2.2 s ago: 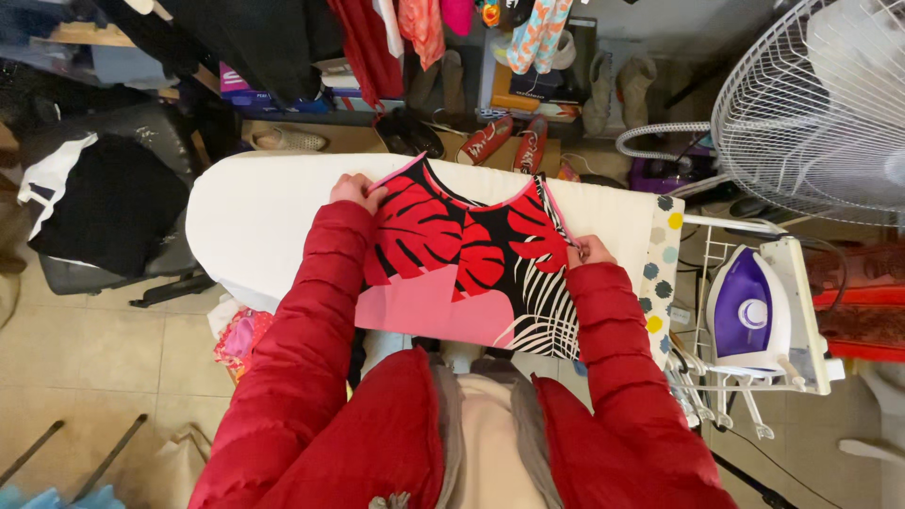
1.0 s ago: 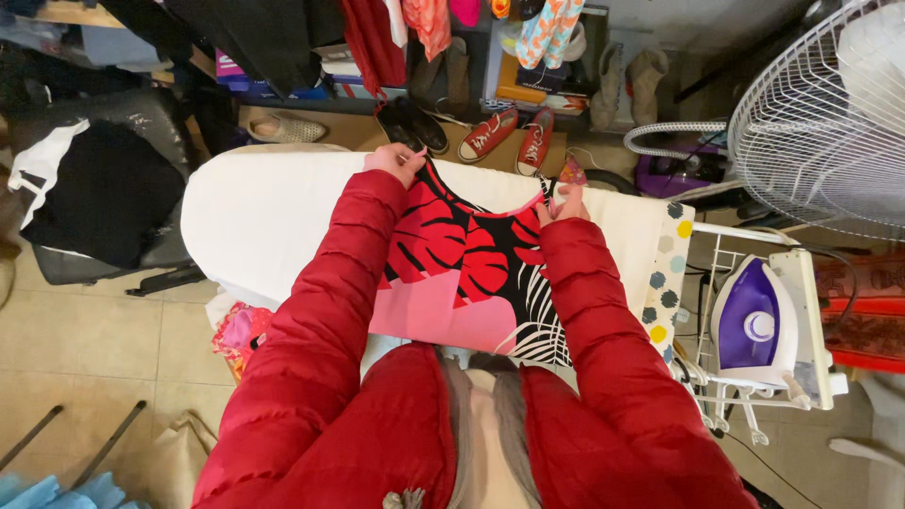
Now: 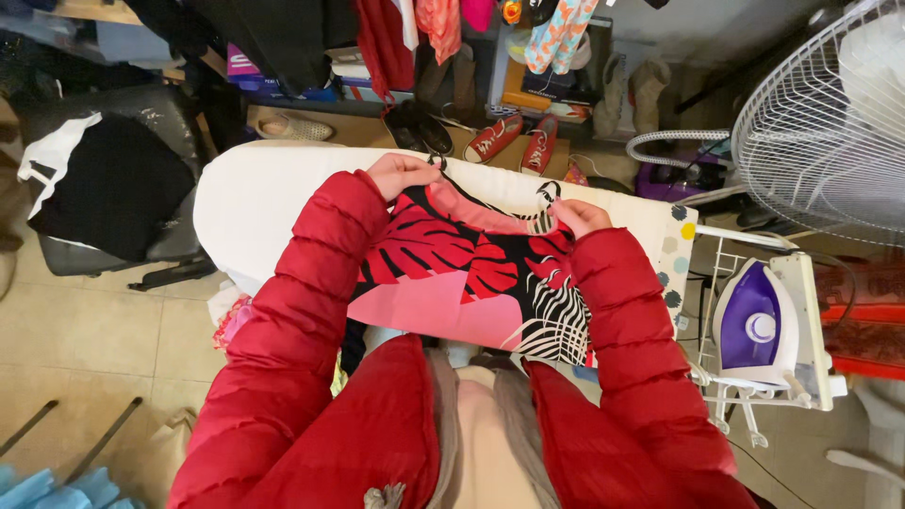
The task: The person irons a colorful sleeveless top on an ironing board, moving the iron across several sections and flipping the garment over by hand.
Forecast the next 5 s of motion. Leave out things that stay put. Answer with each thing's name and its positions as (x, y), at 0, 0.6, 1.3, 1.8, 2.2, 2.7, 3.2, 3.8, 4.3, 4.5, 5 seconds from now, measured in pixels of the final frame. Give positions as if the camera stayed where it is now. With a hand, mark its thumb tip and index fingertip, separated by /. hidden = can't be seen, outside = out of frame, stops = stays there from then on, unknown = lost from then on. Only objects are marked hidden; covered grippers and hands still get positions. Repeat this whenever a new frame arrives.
red, pink and black leaf-print sleeveless top: (470, 271) (450, 323) (408, 419) outside outside outside outside outside (460, 494) outside (462, 505)
left hand: (440, 175)/(439, 176) (374, 242)/(396, 247) (304, 386)/(286, 347) (305, 508)/outside (350, 493)/(217, 472) outside outside/(178, 461) (406, 508)/(386, 504) (472, 508)/(481, 505) outside/(479, 505) (444, 499)/outside
right hand: (553, 203)/(549, 214) (628, 275)/(614, 277) (653, 434)/(658, 392) outside outside outside outside outside outside outside/(554, 507) (492, 433)/(496, 440)

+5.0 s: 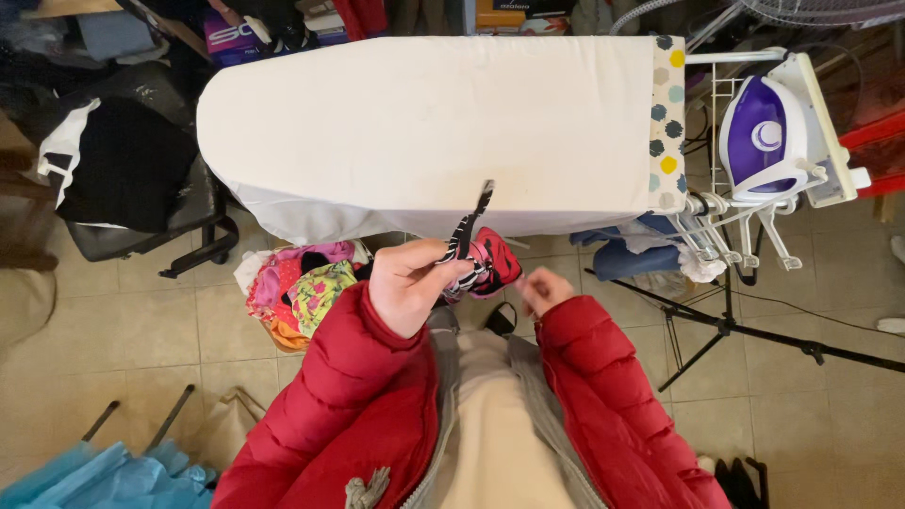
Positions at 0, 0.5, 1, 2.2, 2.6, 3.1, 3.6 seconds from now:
red, pink and black leaf-print sleeveless top: (488, 263) (470, 254) (440, 258) (443, 272) (455, 275) (474, 285) (502, 288)
left hand: (470, 261)/(461, 278) (450, 258)/(447, 263) (369, 239)/(368, 245) (349, 238)/(348, 233) (351, 250)/(345, 241) (368, 261)/(375, 259) (360, 276)/(371, 258)
right hand: (518, 285)/(523, 292) (469, 274)/(471, 269) (527, 254)/(526, 262) (554, 281)/(545, 264) (623, 297)/(606, 271) (648, 337)/(625, 320) (709, 313)/(693, 287)

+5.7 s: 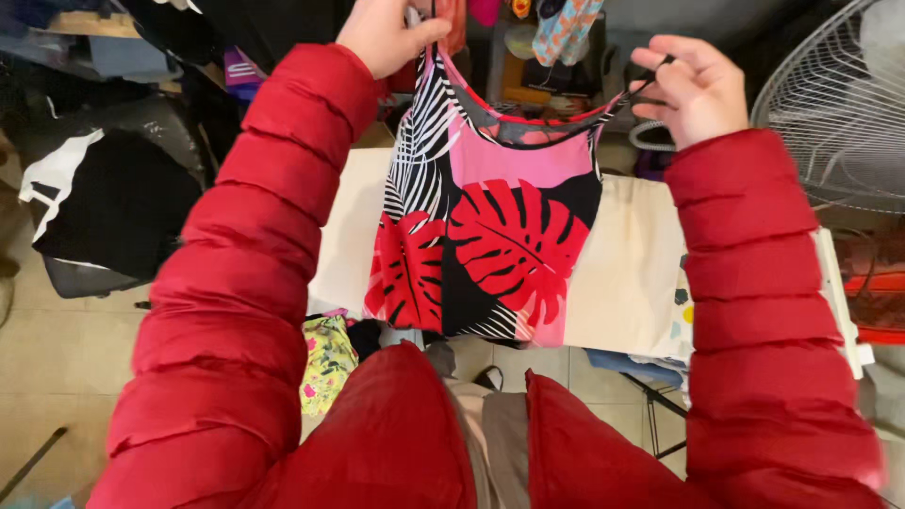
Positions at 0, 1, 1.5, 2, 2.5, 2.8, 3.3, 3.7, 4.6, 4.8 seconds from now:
red, pink and black leaf-print sleeveless top: (484, 233) (479, 251) (479, 255) (480, 250) (483, 232) (482, 254) (522, 373) (512, 483) outside outside
left hand: (444, 32)/(435, 20) (372, 182)/(358, 170) (428, 156)/(413, 154) (447, 141)/(432, 146) (454, 115)/(456, 129) (435, 172)/(443, 175) (399, 344)/(413, 347) (393, 447)/(405, 430) outside outside
right hand: (661, 71)/(653, 48) (596, 226)/(599, 228) (575, 179)/(586, 176) (575, 165)/(581, 173) (600, 156)/(593, 165) (615, 206)/(603, 209) (702, 353)/(682, 351) (785, 441)/(764, 441) outside outside

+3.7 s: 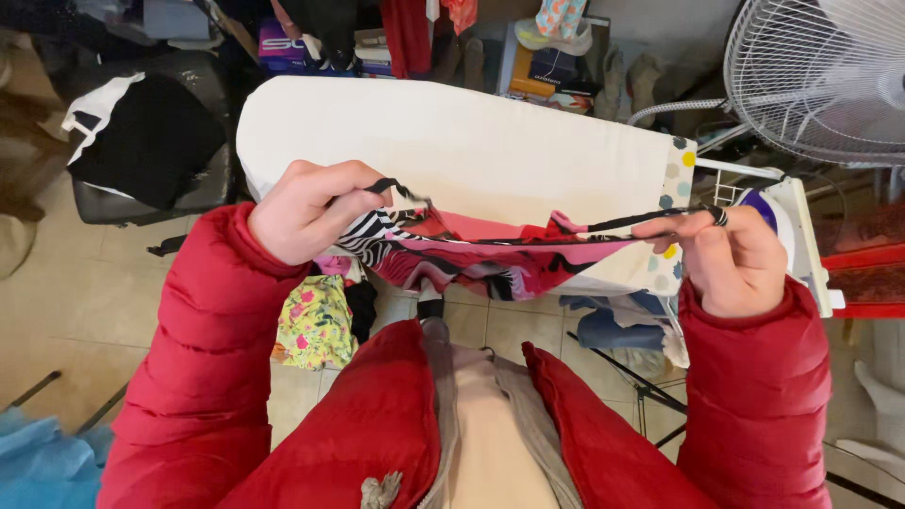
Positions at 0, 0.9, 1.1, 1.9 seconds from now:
red, pink and black leaf-print sleeveless top: (474, 257) (443, 391) (446, 381) (473, 336)
left hand: (375, 194)/(387, 200) (350, 480)/(376, 467) (336, 454)/(351, 425) (289, 314)/(226, 271)
right hand: (706, 230)/(689, 233) (683, 481)/(668, 494) (699, 465)/(676, 483) (729, 416)/(810, 344)

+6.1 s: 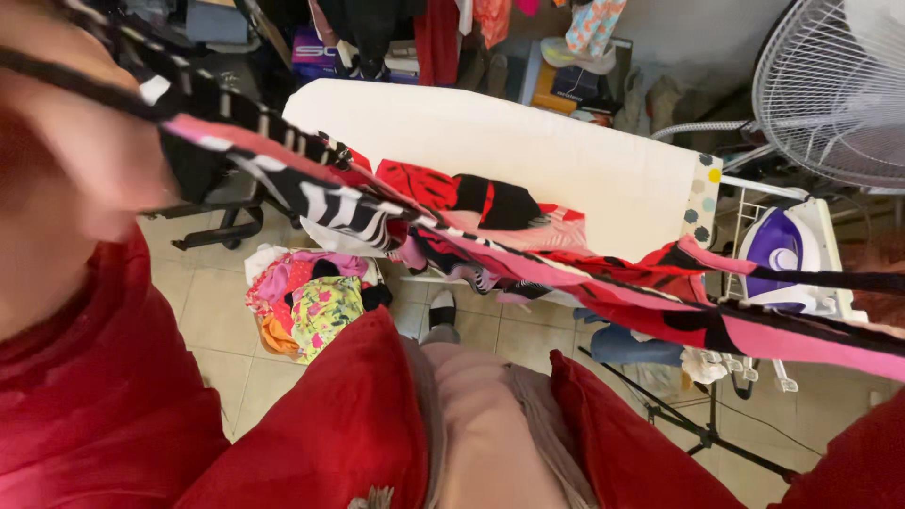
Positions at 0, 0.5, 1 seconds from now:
red, pink and black leaf-print sleeveless top: (488, 254) (482, 378) outside

